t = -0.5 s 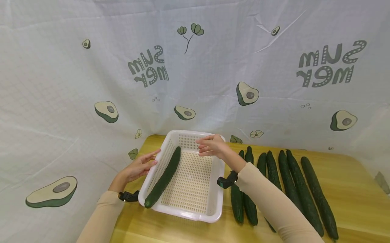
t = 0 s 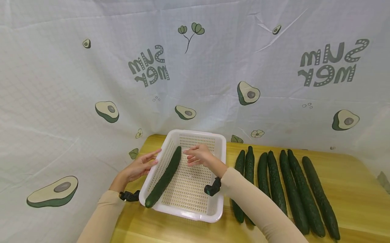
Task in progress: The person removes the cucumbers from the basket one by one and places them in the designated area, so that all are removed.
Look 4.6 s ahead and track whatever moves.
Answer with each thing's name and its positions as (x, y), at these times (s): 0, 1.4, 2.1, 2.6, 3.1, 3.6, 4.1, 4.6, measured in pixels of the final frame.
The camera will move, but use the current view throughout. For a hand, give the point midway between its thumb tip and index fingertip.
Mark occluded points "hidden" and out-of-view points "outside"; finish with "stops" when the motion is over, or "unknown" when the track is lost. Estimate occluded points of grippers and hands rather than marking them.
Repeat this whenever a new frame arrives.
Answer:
long dark green cucumber: (166, 178) (165, 178) (165, 177) (165, 176) (176, 170) (192, 165) (208, 162) (218, 160)
right hand: (192, 153) (176, 170) (176, 168) (174, 166) (185, 157) (201, 150) (219, 146) (230, 144)

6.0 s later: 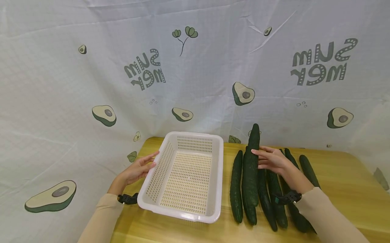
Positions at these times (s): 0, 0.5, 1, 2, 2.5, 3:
long dark green cucumber: (252, 166) (270, 169) (289, 175) (325, 188) (329, 190) (333, 193)
right hand: (265, 148) (283, 152) (302, 159) (337, 167) unknown

